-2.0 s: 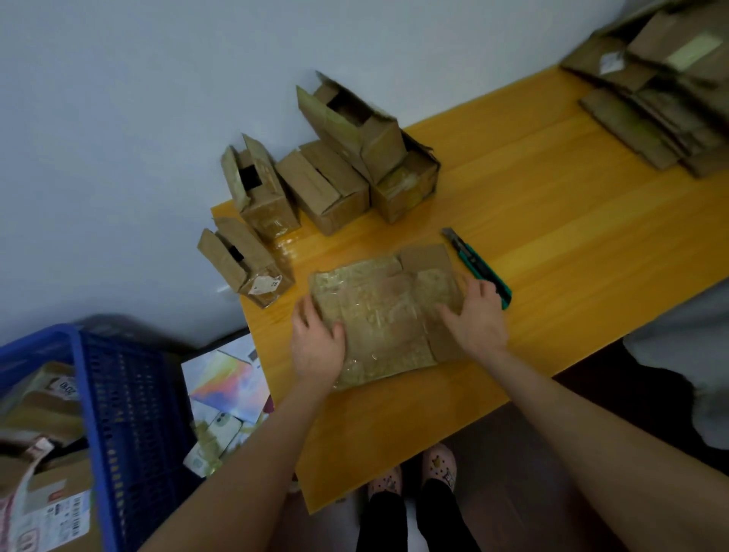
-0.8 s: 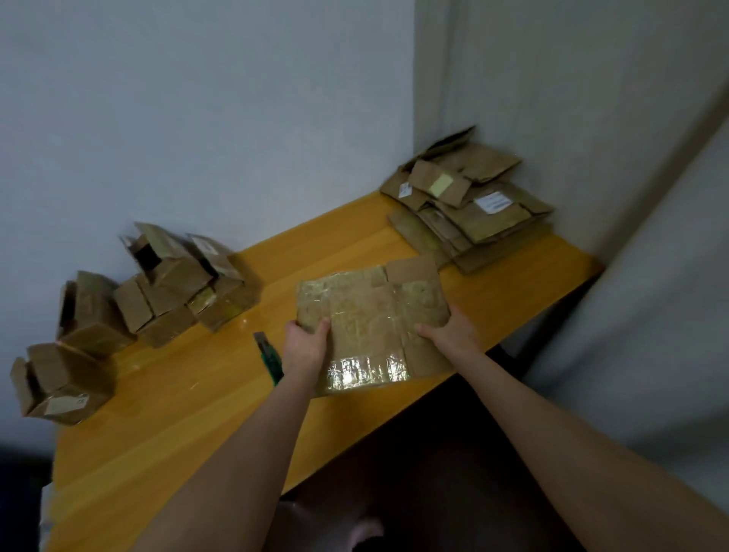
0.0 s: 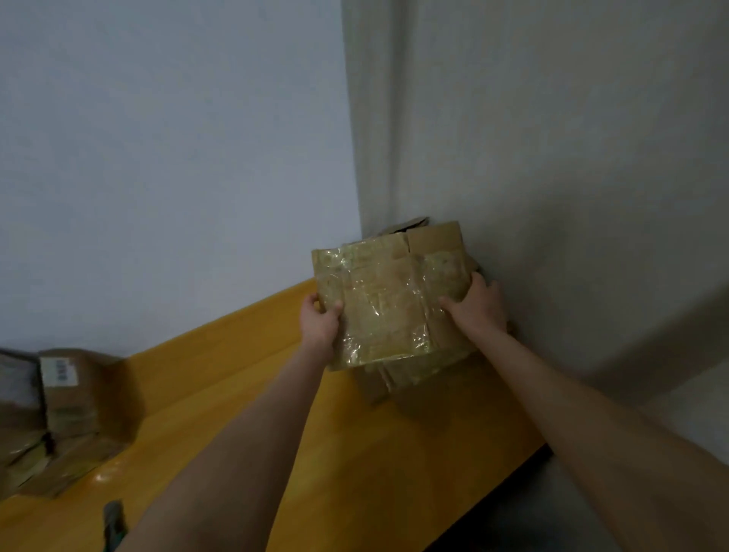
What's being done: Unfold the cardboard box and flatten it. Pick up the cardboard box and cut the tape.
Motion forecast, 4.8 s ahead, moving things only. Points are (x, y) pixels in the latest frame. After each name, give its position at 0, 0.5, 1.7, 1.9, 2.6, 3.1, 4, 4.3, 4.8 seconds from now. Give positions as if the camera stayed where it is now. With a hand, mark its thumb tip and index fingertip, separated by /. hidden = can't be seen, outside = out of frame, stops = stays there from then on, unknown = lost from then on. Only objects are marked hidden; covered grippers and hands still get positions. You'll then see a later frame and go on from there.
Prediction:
flattened taped cardboard box: (393, 296) (431, 277) (413, 290) stops
cardboard box with large white shipping label: (16, 404) (16, 404) (16, 404) (16, 404) (16, 404) (7, 396) outside (1, 535) outside
left hand: (339, 302)/(322, 295) (381, 290)/(363, 283) (115, 518)/(82, 467) outside outside outside outside outside outside
right hand: (439, 298)/(472, 276) (423, 283)/(426, 260) (174, 462)/(160, 419) (93, 534)/(80, 477) outside outside outside outside outside

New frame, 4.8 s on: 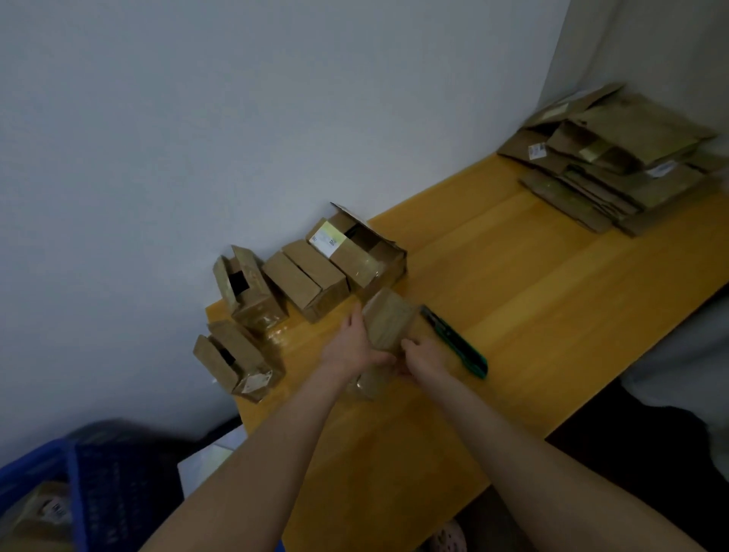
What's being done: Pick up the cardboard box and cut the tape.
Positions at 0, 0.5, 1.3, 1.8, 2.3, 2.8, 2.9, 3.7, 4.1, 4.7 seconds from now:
cardboard box with large white shipping label: (382, 336) (345, 343) (344, 353) (344, 353) (344, 358) (344, 360) (346, 358) (363, 347) (360, 320) (362, 325)
green utility knife: (456, 343) (452, 340) (436, 372) (429, 365) (432, 374) (438, 392) (446, 391) (395, 346) (406, 320) (390, 321)
left hand: (398, 356)/(357, 303) (361, 358)/(361, 302) (357, 378)/(349, 320) (357, 379)/(349, 322) (358, 377)/(353, 322) (357, 376)/(353, 323) (363, 374)/(346, 324) (355, 337)/(338, 341) (353, 321)/(340, 318) (361, 323)/(345, 322)
right hand: (400, 341)/(395, 345) (444, 350)/(454, 324) (422, 359)/(423, 342) (420, 360)/(415, 343) (424, 373)/(419, 354) (430, 393)/(426, 369) (434, 392)/(434, 371) (364, 343)/(388, 327) (399, 311)/(397, 313) (386, 321)/(390, 281)

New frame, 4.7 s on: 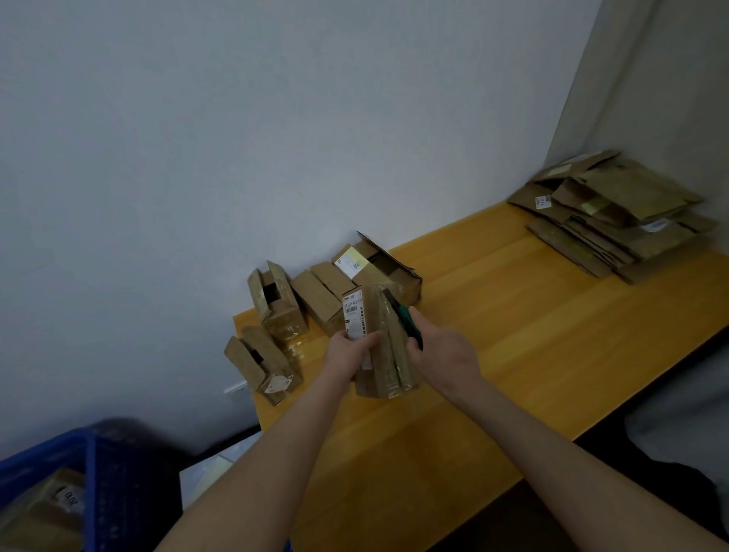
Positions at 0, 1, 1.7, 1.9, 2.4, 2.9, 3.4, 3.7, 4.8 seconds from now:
cardboard box with large white shipping label: (379, 340) (377, 319) (356, 306) (370, 312) (388, 336) (387, 369) (387, 363) (386, 358) (404, 357)
green utility knife: (411, 327) (411, 333) (451, 331) (456, 344) (455, 341) (453, 365) (471, 383) stops
left hand: (383, 333)/(366, 333) (380, 310)/(363, 317) (349, 295)/(333, 310) (360, 302)/(342, 312) (381, 329)/(359, 329) (381, 358)/(359, 354) (383, 351)/(358, 339) (386, 347)/(363, 334) (384, 342)/(374, 340)
right hand: (407, 329)/(411, 296) (403, 330)/(401, 317) (424, 333)/(432, 334) (420, 334)/(434, 341) (432, 333)/(437, 341) (455, 399)/(465, 370) (388, 353)/(417, 327) (384, 353)/(404, 321) (410, 343)/(415, 341)

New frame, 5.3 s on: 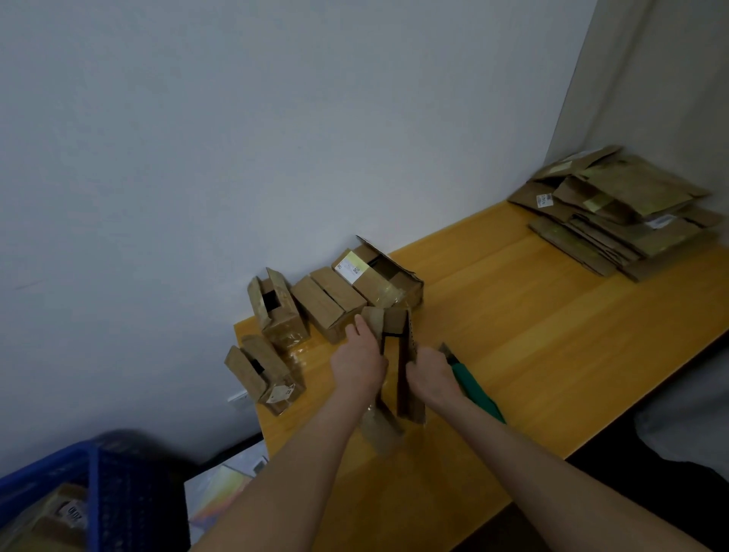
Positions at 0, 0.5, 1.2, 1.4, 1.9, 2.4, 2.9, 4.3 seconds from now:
cardboard box with large white shipping label: (391, 370) (400, 361) (402, 372) (402, 374) (403, 341) (408, 340) (407, 342) (412, 345)
left hand: (381, 351)/(355, 312) (373, 324)/(374, 338) (379, 328)/(379, 327) (389, 321)/(389, 318) (363, 322)/(359, 319) (389, 368)/(362, 323) (379, 314)/(354, 297) (374, 309)/(367, 312)
right hand: (411, 360)/(408, 370) (420, 349)/(421, 356) (401, 347)/(433, 298) (418, 341)/(423, 321) (452, 312)/(446, 319) (450, 318)/(442, 320) (459, 311)/(450, 312) (438, 333)/(435, 318)

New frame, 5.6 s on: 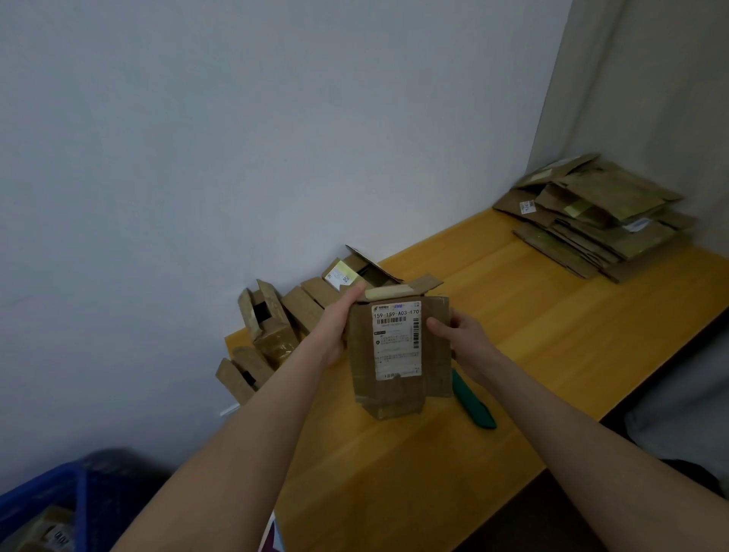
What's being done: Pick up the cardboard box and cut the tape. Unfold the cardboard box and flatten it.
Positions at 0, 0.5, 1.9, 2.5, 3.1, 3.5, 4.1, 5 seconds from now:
cardboard box with large white shipping label: (400, 347) (393, 353) (384, 387) (372, 389) (381, 390) (377, 387) (375, 393) (362, 418)
left hand: (368, 285)/(379, 304) (366, 302)/(358, 296) (349, 381)/(341, 367) (371, 388)/(357, 362) (385, 406)/(370, 385) (384, 408)/(369, 386) (384, 407)/(369, 388) (350, 416)/(322, 397)
right hand: (426, 322)/(423, 317) (421, 319)/(432, 317) (412, 409)/(423, 413) (385, 402)/(396, 368) (398, 395)/(405, 371) (389, 395)/(394, 371) (390, 394)/(393, 370) (424, 406)/(434, 392)

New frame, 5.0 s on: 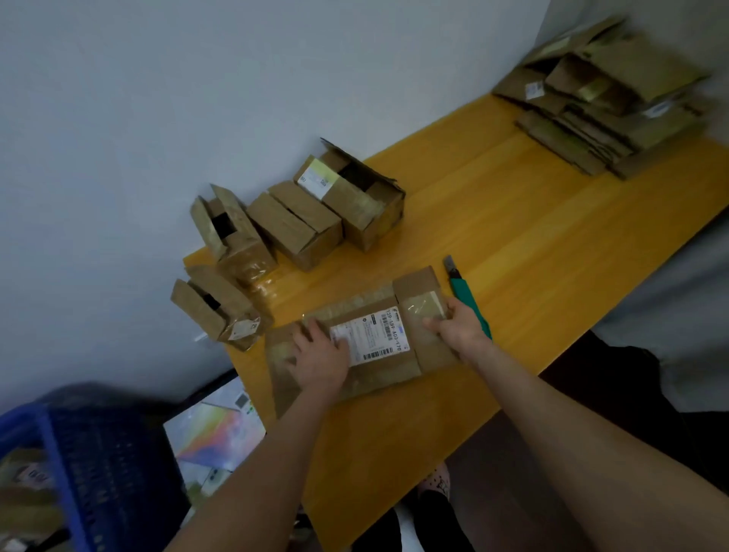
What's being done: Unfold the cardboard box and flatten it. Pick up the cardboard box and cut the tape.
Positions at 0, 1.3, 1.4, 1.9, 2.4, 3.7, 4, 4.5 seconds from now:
cardboard box with large white shipping label: (362, 341) (606, 104) (620, 66) (638, 51) (609, 72) (555, 52) (555, 52) hidden
left hand: (342, 336)/(308, 319) (644, 30)/(603, 11) outside (677, 13)/outside (650, 59)/(627, 34) (449, 255)/(413, 224) (387, 255)/(357, 228) (331, 231)/(309, 208)
right hand: (424, 321)/(432, 306) outside outside (723, 38)/outside (656, 59)/(665, 30) (473, 221)/(463, 188) (405, 223)/(402, 187) (382, 184)/(377, 168)

